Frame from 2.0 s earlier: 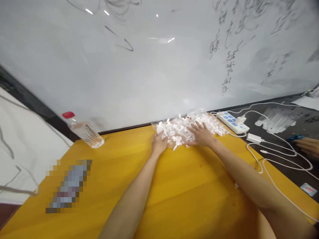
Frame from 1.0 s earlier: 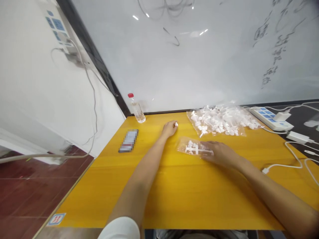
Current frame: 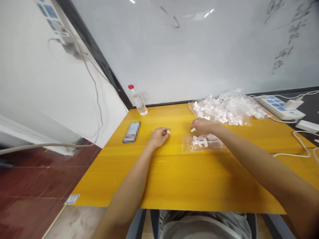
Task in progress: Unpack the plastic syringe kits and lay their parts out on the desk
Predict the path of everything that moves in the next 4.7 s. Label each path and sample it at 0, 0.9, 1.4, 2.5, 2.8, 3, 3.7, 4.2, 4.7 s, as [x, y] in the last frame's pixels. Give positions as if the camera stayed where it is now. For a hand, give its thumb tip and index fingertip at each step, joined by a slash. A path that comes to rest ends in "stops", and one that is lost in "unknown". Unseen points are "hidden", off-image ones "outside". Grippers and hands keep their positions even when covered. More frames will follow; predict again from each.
clear plastic kit bag: [203, 143] [203, 143] [203, 143] [204, 139] [203, 138] [204, 137] [203, 133] [205, 138] [197, 129]
small white nozzle: [168, 132] [169, 130] [164, 126] [185, 136] [184, 132] [189, 130] [177, 132] [168, 133] [181, 124]
small white nozzle: [193, 129] [183, 131] [189, 127] [220, 132] [219, 131] [219, 130] [207, 125] hidden hidden
left hand: [169, 133]/[170, 132] [170, 132]/[168, 133] [164, 128]/[163, 128] [186, 136]/[186, 135] [184, 131]/[185, 133] [192, 132]/[191, 133] [184, 135]/[184, 136] [168, 136]/[168, 139] [184, 127]/[186, 127]
right hand: [196, 132]/[192, 130] [184, 132]/[183, 134] [191, 127]/[189, 129] [221, 133]/[219, 133] [220, 132]/[219, 131] [219, 133]/[218, 131] [207, 127]/[206, 126] [176, 147]/[180, 137] [190, 127]/[186, 126]

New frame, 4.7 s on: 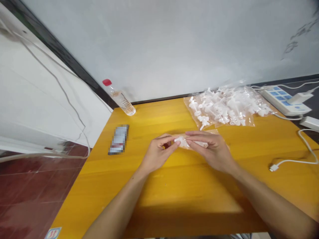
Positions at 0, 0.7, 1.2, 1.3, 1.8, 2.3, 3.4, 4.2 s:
clear plastic kit bag: [197, 141] [202, 133] [210, 132] [210, 132] [219, 133] [215, 143] [229, 137] [240, 124]
small white nozzle: [177, 140] [184, 105] [194, 109] [189, 108] hidden hidden hidden hidden
left hand: [181, 142]/[183, 139] [186, 105]/[182, 111] [198, 110]/[193, 116] [193, 111]/[189, 114] [205, 123]/[214, 114] [200, 151]/[200, 150] [212, 139]/[209, 137] [197, 71]/[184, 84]
right hand: [189, 143]/[184, 141] [211, 119]/[206, 117] [216, 110]/[209, 110] [218, 108]/[211, 110] [223, 107]/[212, 108] [208, 149]/[208, 131] [217, 144]/[227, 121] [235, 134]/[245, 112]

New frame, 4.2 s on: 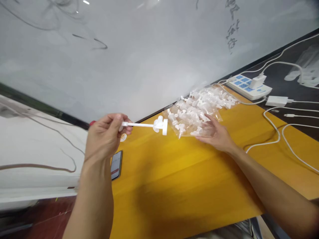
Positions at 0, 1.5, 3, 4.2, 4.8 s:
clear plastic kit bag: [200, 126] [190, 140] [166, 147] [145, 140] [145, 140]
white syringe plunger: [147, 125] [161, 156] stops
clear syringe barrel: hidden hidden [146, 150] [153, 142] [152, 142]
small white nozzle: hidden hidden [160, 146] [160, 135] [157, 136]
small white nozzle: [159, 120] [170, 149] stops
left hand: [126, 113]/[126, 121] [197, 146]/[198, 140] [138, 153]/[140, 150] [149, 148]/[150, 143] [142, 143]/[151, 145]
right hand: [196, 137]/[203, 114] [203, 150]/[200, 125] [159, 146]/[169, 148] [158, 130]/[170, 141] [154, 131]/[167, 141]

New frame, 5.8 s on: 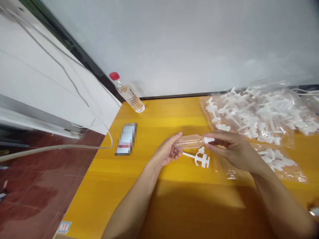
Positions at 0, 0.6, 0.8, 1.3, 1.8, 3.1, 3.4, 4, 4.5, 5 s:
white syringe plunger: [197, 158] [197, 158] [197, 158] [197, 158] [197, 158] [165, 140] [147, 113] [150, 105] [147, 106] [148, 104]
clear syringe barrel: [189, 141] [175, 129] [158, 110] [161, 104] stops
small white nozzle: [209, 140] [210, 125] [182, 112] [170, 105] [168, 104] stops
small white nozzle: [201, 150] [201, 150] [201, 150] [201, 150] [201, 150] [199, 141] [183, 127] [168, 110] [167, 110] [165, 110]
left hand: [182, 133]/[185, 144] [166, 125]/[171, 130] [159, 114]/[155, 115] [164, 108]/[157, 107] [164, 111]/[157, 104] [161, 146]/[162, 144] [146, 120]/[147, 120] [161, 113]/[158, 103] [159, 112]/[158, 102] [156, 115]/[153, 102]
right hand: [207, 147]/[201, 137] [204, 129]/[201, 123] [184, 116]/[181, 113] [166, 106]/[168, 102] [164, 104]/[166, 100] [204, 144]/[206, 148] [185, 129]/[188, 134] [165, 114]/[167, 110] [166, 113]/[168, 108] [165, 113]/[167, 107]

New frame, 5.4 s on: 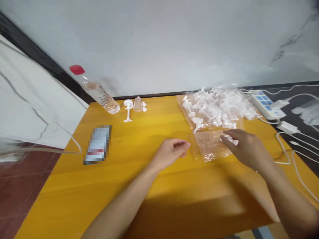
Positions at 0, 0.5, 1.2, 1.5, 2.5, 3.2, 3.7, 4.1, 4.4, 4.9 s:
clear plastic kit bag: [215, 144] [201, 152] [199, 153] [200, 152] [222, 145] [225, 146] [225, 146] [228, 146] stops
small white nozzle: hidden hidden hidden hidden [175, 153] [144, 111] stops
small white nozzle: hidden hidden hidden hidden [183, 138] [172, 123] [150, 108] stops
small white nozzle: hidden hidden hidden hidden hidden [174, 142] [174, 141] [147, 127] [146, 116] [148, 117]
left hand: [190, 146]/[188, 147] [189, 159]/[181, 157] [176, 159]/[170, 154] [173, 152]/[169, 150] [173, 157]/[175, 156] [145, 115]/[147, 112] [173, 142]/[176, 139] [147, 128]/[147, 128] [145, 117]/[143, 118] [182, 146]/[183, 146]
right hand: [221, 136]/[219, 133] [226, 147]/[225, 141] [224, 150]/[224, 139] [227, 147]/[227, 137] [247, 143]/[253, 134] [174, 123]/[174, 125] [159, 113]/[163, 115] unknown

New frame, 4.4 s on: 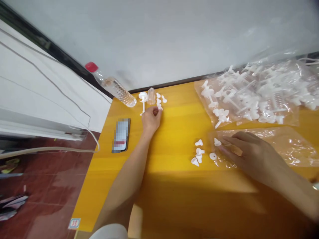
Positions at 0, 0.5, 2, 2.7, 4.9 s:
clear plastic kit bag: [269, 147] [265, 147] [260, 147] [255, 149] hidden
small white nozzle: [199, 143] [200, 139] [162, 105] stops
small white nozzle: [200, 151] [200, 151] [195, 144] [156, 111] [153, 110]
small white nozzle: [194, 161] [194, 161] [194, 161] [194, 161] [154, 125]
small white nozzle: [217, 142] [211, 146] [209, 148] [209, 148] hidden
left hand: [159, 109]/[158, 110] [200, 144]/[201, 144] [195, 143]/[192, 144] [156, 112]/[155, 113] [156, 126]/[158, 125]
right hand: [223, 148]/[221, 142] [222, 148]/[220, 147] [220, 148]/[219, 145] [212, 158]/[212, 149] unknown

